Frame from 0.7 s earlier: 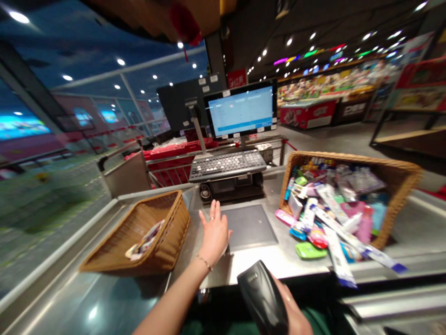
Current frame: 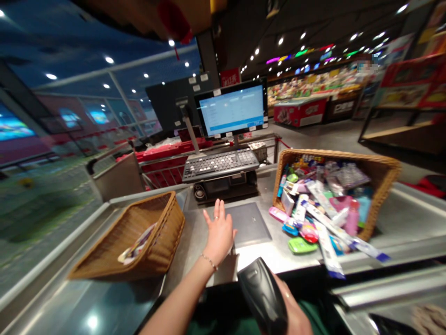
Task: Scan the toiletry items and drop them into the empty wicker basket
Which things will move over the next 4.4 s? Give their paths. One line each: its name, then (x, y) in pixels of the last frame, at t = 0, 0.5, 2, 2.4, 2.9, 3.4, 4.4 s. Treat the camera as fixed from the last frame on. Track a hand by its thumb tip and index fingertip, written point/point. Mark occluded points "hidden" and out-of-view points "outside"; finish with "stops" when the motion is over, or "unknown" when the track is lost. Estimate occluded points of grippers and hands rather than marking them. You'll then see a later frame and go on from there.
black handheld barcode scanner: (263, 295) (266, 295) (284, 292) (288, 293) (296, 295) (303, 297) (312, 300)
left hand: (234, 229)/(229, 219) (240, 229)/(235, 218) (263, 230)/(256, 219) (269, 232)/(262, 220) (278, 233)/(270, 222) (286, 236)/(277, 222) (303, 250)/(292, 235)
right hand: (266, 307)/(260, 275) (270, 306)/(264, 276) (289, 302)/(285, 275) (293, 303)/(289, 275) (297, 302)/(293, 276) (303, 301)/(300, 277) (307, 305)/(307, 280)

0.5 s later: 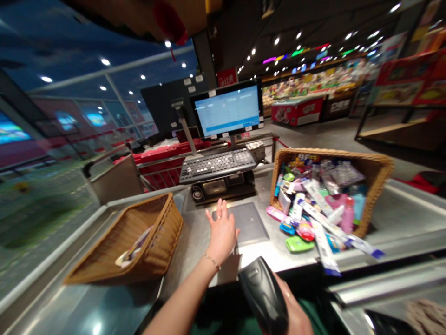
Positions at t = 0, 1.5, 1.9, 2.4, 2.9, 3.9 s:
black handheld barcode scanner: (263, 294) (280, 291) (285, 291) (292, 294) (299, 296) (309, 298)
left hand: (238, 229)/(232, 219) (260, 230)/(253, 218) (267, 231)/(260, 219) (275, 233)/(267, 221) (283, 235)/(274, 222) (300, 248)/(289, 234)
right hand: (267, 305)/(261, 276) (286, 301)/(282, 274) (290, 302)/(286, 274) (294, 300)/(290, 274) (299, 300)/(296, 276) (303, 304)/(303, 279)

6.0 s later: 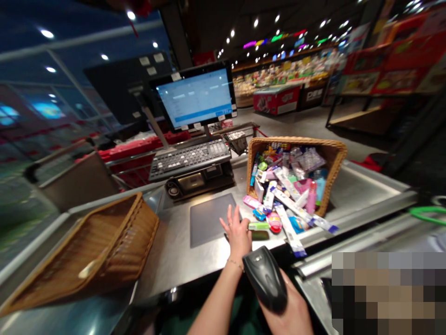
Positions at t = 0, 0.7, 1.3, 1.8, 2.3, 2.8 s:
black handheld barcode scanner: (266, 278) (259, 277) (257, 280) (256, 282) (247, 286) (243, 289)
small green packet: (258, 226) (245, 221) (241, 222) (233, 221) (225, 220) (217, 221)
left hand: (246, 231)/(251, 226) (235, 230)/(240, 224) (230, 229)/(235, 225) (224, 229)/(228, 224) (217, 228)/(221, 223) (210, 228)/(214, 223)
right hand: (262, 284)/(262, 261) (257, 282)/(256, 260) (258, 284)/(257, 260) (253, 287)/(251, 265) (245, 292)/(243, 268) (243, 295)/(238, 270)

